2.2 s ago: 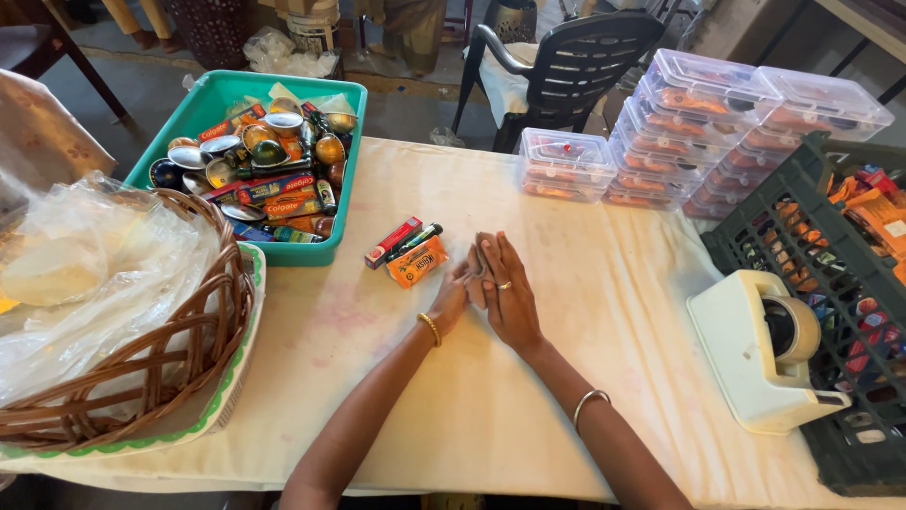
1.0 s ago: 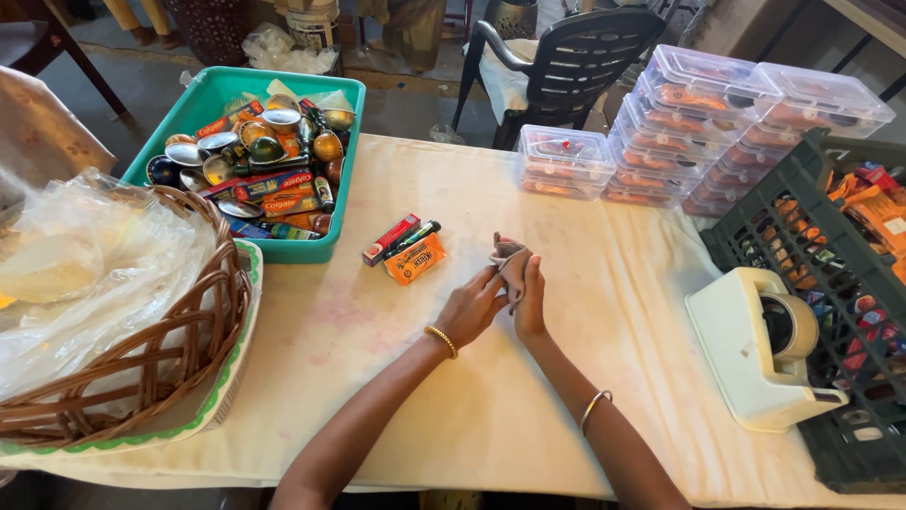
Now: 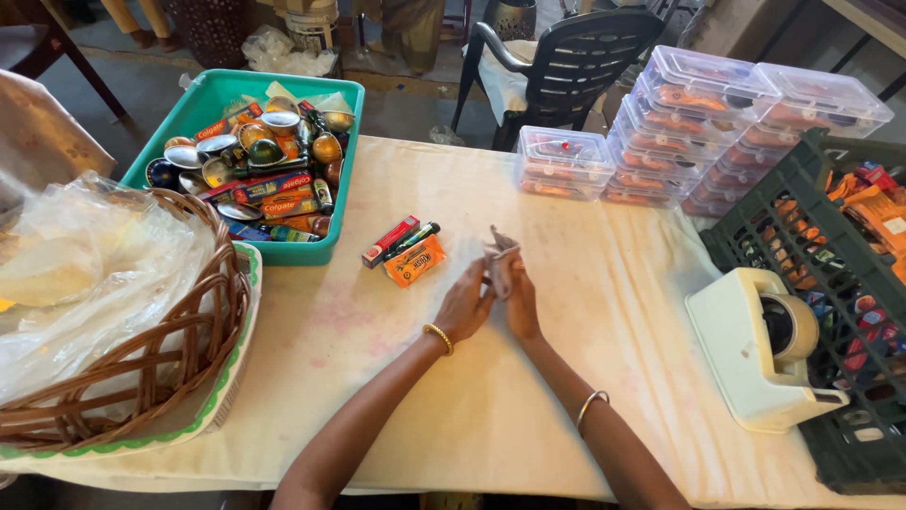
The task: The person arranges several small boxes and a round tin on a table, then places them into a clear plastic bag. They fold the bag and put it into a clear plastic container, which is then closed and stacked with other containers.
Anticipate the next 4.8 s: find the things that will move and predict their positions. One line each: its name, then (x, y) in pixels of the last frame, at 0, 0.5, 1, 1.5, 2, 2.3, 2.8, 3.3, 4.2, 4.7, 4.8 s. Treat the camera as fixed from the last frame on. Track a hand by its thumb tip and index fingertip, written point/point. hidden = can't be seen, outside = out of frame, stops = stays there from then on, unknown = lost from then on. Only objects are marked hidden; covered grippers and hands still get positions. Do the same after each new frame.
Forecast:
small round tin with silver top: (456, 273) (460, 261) (465, 251) (478, 260) (475, 262) (482, 263) (489, 262) (477, 268) (484, 264) (467, 258) (466, 260)
brown wiping cloth: (501, 262) (480, 259) (512, 248) (491, 255) (485, 260) (493, 260) (500, 258) (486, 254) (496, 259) (479, 255) (479, 257)
left hand: (494, 287)/(491, 265) (484, 272)/(478, 248) (449, 246)/(462, 242) (468, 252)/(482, 248) (469, 252)/(483, 249) (477, 257)/(486, 248) (484, 263)/(491, 248) (480, 271)/(487, 256) (478, 260)/(486, 250) (465, 254)/(472, 239) (470, 259)/(479, 249)
right hand: (521, 258)/(496, 242) (488, 265)/(486, 237) (509, 256)/(521, 235) (496, 261)/(497, 234) (494, 262)/(495, 242) (501, 261)/(499, 247) (510, 256)/(508, 242) (490, 268)/(481, 249) (502, 257)/(500, 239) (486, 269)/(488, 254) (486, 269)/(485, 256)

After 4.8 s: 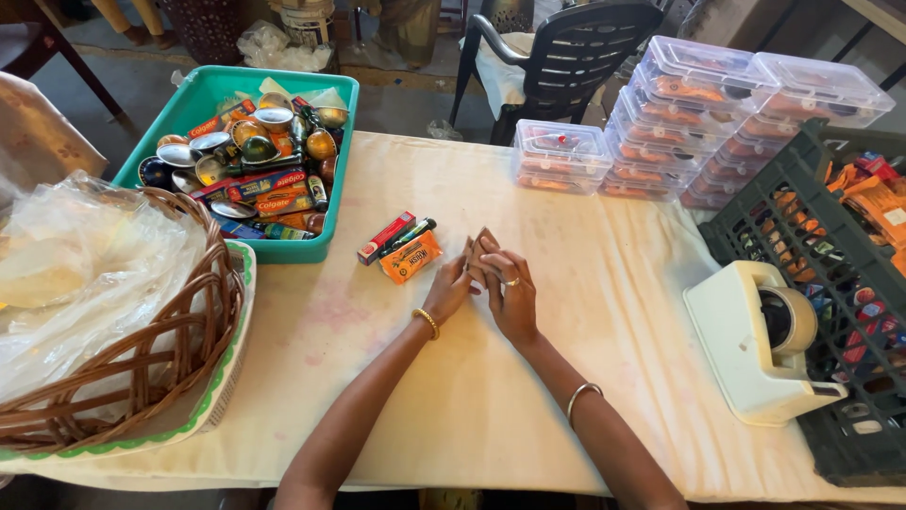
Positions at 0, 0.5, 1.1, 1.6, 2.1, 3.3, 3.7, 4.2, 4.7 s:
small round tin with silver top: (469, 259) (485, 252) (481, 272) (470, 252) (483, 251) (479, 263) (491, 260) (482, 246) (477, 242)
left hand: (473, 258)/(482, 248) (482, 261)/(485, 242) (480, 265)/(490, 266) (463, 252)/(473, 247) (477, 261)/(479, 241) (477, 254)/(492, 246) (481, 261)/(489, 250) (473, 259)/(479, 236) (472, 254)/(476, 233)
right hand: (488, 268)/(488, 255) (507, 255)/(508, 245) (501, 262)/(502, 251) (481, 272)/(479, 260) (505, 260)/(507, 251) (497, 264)/(495, 251) (513, 255)/(514, 242) (490, 266)/(493, 257) (489, 267)/(495, 255)

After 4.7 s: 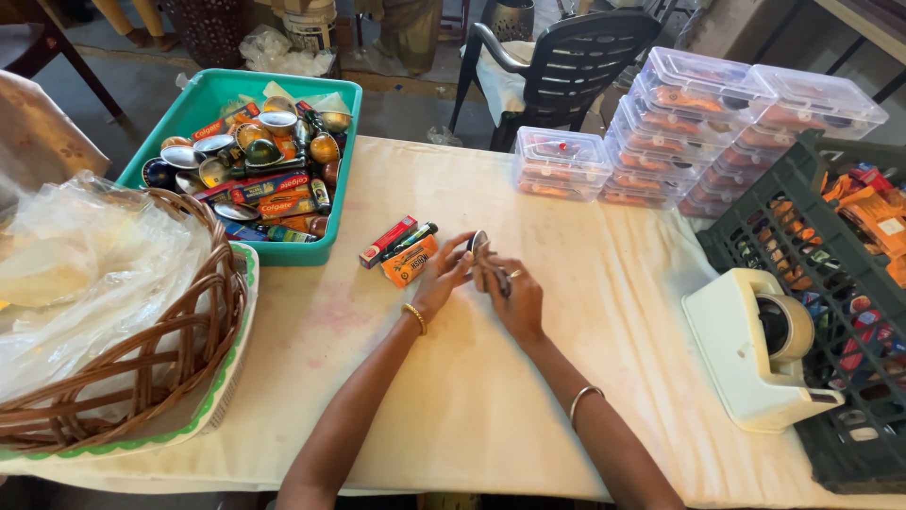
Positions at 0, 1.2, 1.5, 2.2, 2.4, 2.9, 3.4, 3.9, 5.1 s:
small round tin with silver top: (477, 244) (467, 269) (453, 241) (454, 239) (477, 257) (476, 277) (501, 282) hidden (501, 276)
brown wiping cloth: (487, 268) (483, 266) (481, 276) (491, 262) (489, 257) (486, 264) (506, 256) (479, 269) (504, 256)
left hand: (472, 256)/(477, 235) (477, 275)/(477, 263) (457, 245)/(459, 237) (450, 244)/(447, 227) (473, 259)/(482, 243) (479, 265)/(488, 254) (502, 294)/(505, 257) (482, 289)/(481, 286) (499, 297)/(506, 272)
right hand: (489, 269)/(495, 257) (485, 264)/(481, 247) (478, 273)/(478, 253) (495, 266)/(503, 244) (487, 267)/(492, 241) (490, 266)/(493, 243) (525, 256)/(513, 252) (483, 272)/(474, 253) (526, 254)/(503, 245)

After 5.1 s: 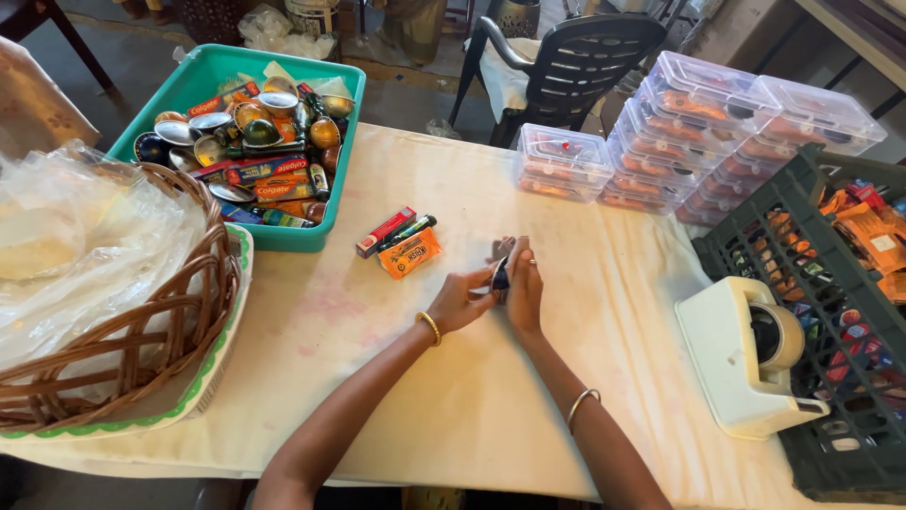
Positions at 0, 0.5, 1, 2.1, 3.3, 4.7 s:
small round tin with silver top: (500, 275) (494, 286) (488, 296) (414, 258) stops
brown wiping cloth: (504, 255) (486, 273) (494, 273) (568, 286) (560, 275) (560, 275)
clear plastic bag: hidden hidden hidden hidden (104, 143) (428, 273)
left hand: (497, 296)/(505, 272) (487, 272)/(493, 284) (495, 290)/(500, 293) (405, 201)/(400, 169) (53, 97)/(57, 91) (386, 221)/(389, 222)
right hand: (527, 255)/(504, 245) (475, 278)/(476, 258) (510, 255)/(507, 250) (525, 264)/(533, 250) (521, 264)/(531, 253) (472, 266)/(477, 240)

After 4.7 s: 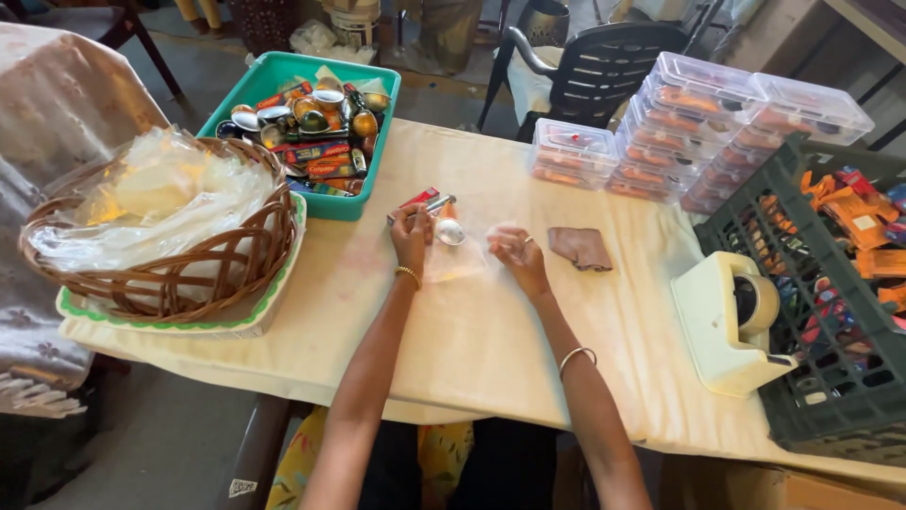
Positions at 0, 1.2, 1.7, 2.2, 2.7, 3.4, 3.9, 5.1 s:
clear plastic bag: (459, 252) (478, 224) (470, 240) (461, 238) (461, 251) (465, 256) (463, 232) (450, 232)
left hand: (423, 205)/(426, 207) (443, 236)/(436, 227) (439, 237)/(438, 232) (440, 238)/(439, 234) (437, 224)/(435, 223) (447, 228)/(445, 222) (426, 208)/(425, 211) (406, 207)/(406, 208)
right hand: (497, 245)/(503, 224) (511, 242)/(510, 241) (507, 241)/(513, 237) (474, 222)/(496, 193) (491, 224)/(497, 215) (479, 238)/(480, 229) (500, 222)/(514, 212) (496, 230)/(494, 220)

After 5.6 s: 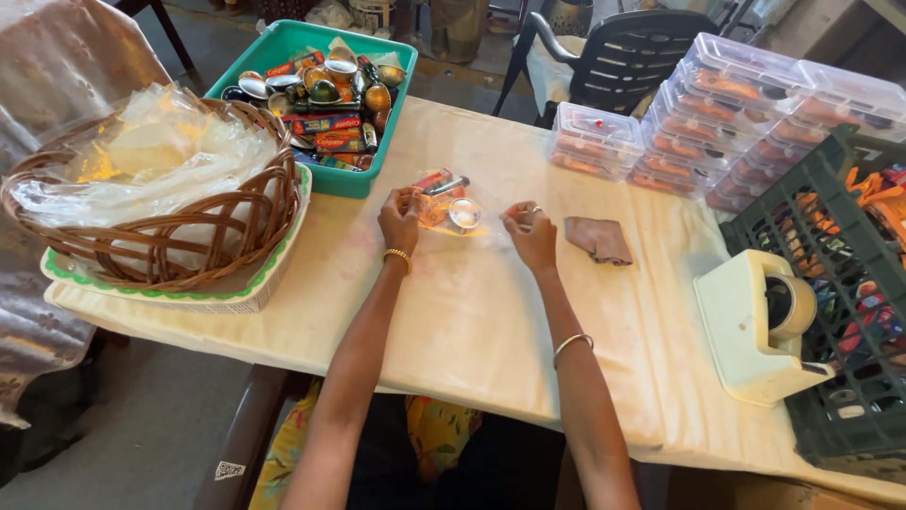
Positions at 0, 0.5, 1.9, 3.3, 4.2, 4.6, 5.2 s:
red toothpaste box: (430, 181) (430, 181) (470, 192) (493, 202) (483, 213) (469, 233) (473, 238)
orange soap packet: (440, 208) (440, 208) (474, 217) (515, 221) (515, 221) (515, 221) hidden
small dark green bottle: (447, 187) (447, 187) (481, 201) (510, 205) stops
small round tin with silver top: (464, 214) (464, 214) (498, 228) (534, 229) stops
clear plastic bag: (460, 210) (476, 211) (547, 198) (417, 181) (416, 191) stops
left hand: (417, 190)/(416, 190) (428, 190)/(433, 188) (488, 225)/(460, 189) (400, 173)/(414, 149) (384, 173)/(401, 156) (379, 173)/(400, 156) (376, 172)/(398, 155)
right hand: (509, 215)/(513, 212) (536, 204)/(502, 198) (518, 209)/(550, 176) (455, 238)/(462, 226) (496, 216)/(507, 201) (472, 250)/(485, 214) (482, 253)/(487, 231)

